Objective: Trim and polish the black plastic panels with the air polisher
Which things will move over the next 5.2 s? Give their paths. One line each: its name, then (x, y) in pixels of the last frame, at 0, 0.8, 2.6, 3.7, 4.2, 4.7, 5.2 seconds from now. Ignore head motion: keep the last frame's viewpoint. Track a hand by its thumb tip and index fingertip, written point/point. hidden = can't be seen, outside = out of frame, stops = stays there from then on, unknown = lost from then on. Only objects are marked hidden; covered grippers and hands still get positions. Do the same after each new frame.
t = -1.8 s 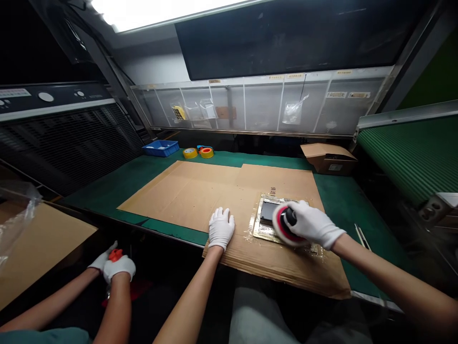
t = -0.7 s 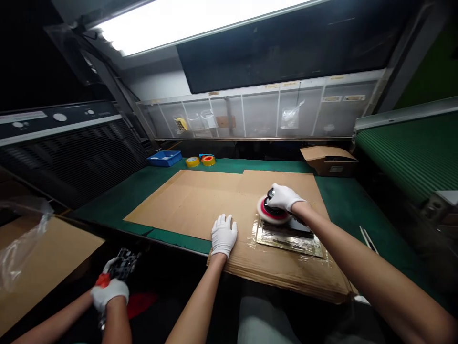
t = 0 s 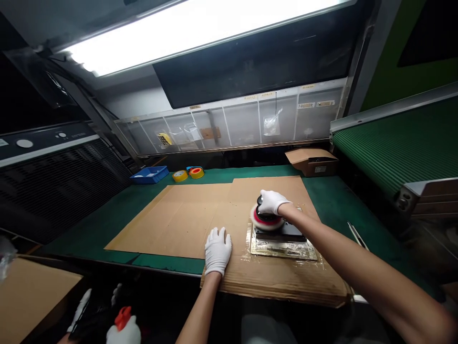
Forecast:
air polisher with red and white pad: (266, 214) (285, 213) (322, 207) stops
black plastic panel: (283, 229) (283, 229) (269, 262) (206, 216) (198, 210) stops
black plastic panel: hidden hidden hidden outside outside (285, 199) (292, 333)
left hand: (226, 236)/(223, 230) (227, 236)/(222, 229) (244, 240)/(265, 233) unknown
right hand: (262, 210)/(262, 200) (282, 208)/(284, 201) unknown

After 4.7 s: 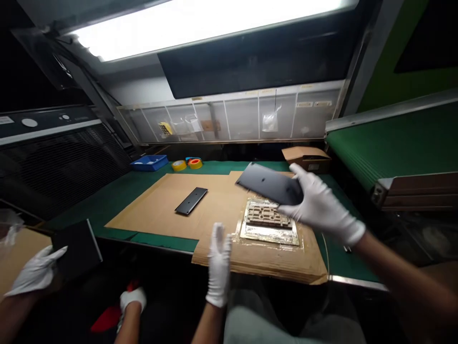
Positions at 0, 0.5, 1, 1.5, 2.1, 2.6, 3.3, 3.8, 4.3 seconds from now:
black plastic panel: (270, 184) (265, 294) (276, 335) outside outside outside outside outside (247, 244)
silver utility knife: (346, 247) (346, 247) (336, 233) (337, 338) outside outside outside outside (353, 223)
left hand: (227, 235)/(217, 223) (260, 280)/(267, 273) (272, 322)/(278, 330) outside outside outside outside outside (254, 245)/(245, 228)
right hand: (278, 208)/(291, 168) (354, 236)/(370, 231) (348, 239)/(355, 239) outside outside outside outside outside (348, 228)/(347, 222)

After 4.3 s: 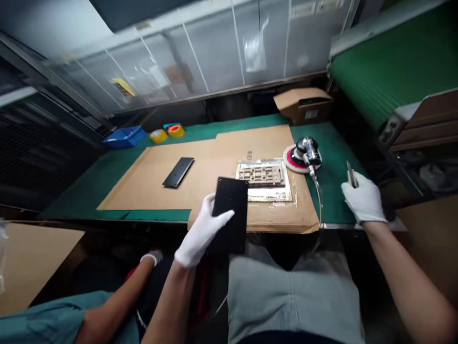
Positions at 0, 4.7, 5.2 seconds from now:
air polisher with red and white pad: (302, 155) (244, 172) (240, 169)
black plastic panel: (229, 215) (250, 183) (250, 183)
silver utility knife: (352, 177) (330, 183) (330, 183)
left hand: (236, 215)/(227, 198) (212, 190)/(207, 183) (208, 193)/(204, 186)
right hand: (341, 181)/(340, 175) (235, 167)/(240, 160) (235, 168)/(235, 160)

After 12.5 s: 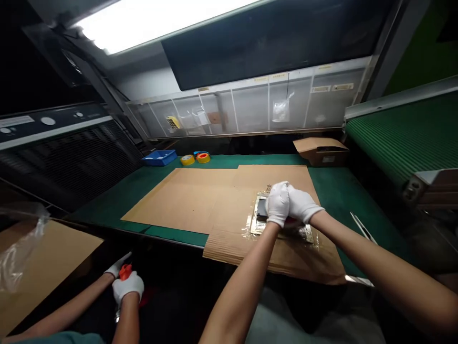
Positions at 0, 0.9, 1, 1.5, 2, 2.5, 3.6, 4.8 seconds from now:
air polisher with red and white pad: (290, 219) (259, 216) (263, 216) (287, 215) (299, 204) (297, 203) (273, 198) (285, 198)
left hand: (296, 185)/(302, 194) (226, 211)/(223, 207) (226, 211)/(223, 207) (227, 207)/(226, 205) stops
right hand: (281, 209)/(283, 195) (257, 208)/(257, 206) (259, 211)/(259, 208) (285, 206)/(287, 200) (295, 203)/(298, 196) (292, 198)/(295, 192) (267, 192)/(269, 188) (279, 192)/(281, 190)

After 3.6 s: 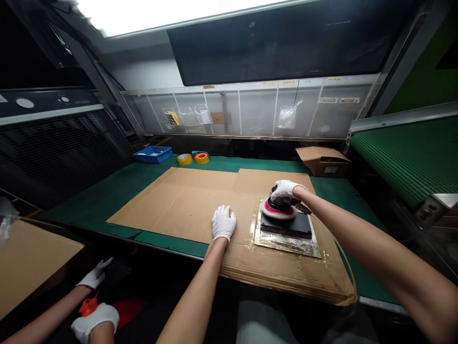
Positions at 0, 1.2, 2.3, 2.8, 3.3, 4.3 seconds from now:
air polisher with red and white pad: (280, 206) (293, 207) (273, 217) (276, 218) (284, 231) (298, 216)
right hand: (274, 200)/(276, 196) (286, 200)/(288, 198) (268, 212)/(268, 204) (272, 209)/(275, 207) (276, 219)/(280, 217) (297, 213)/(298, 205)

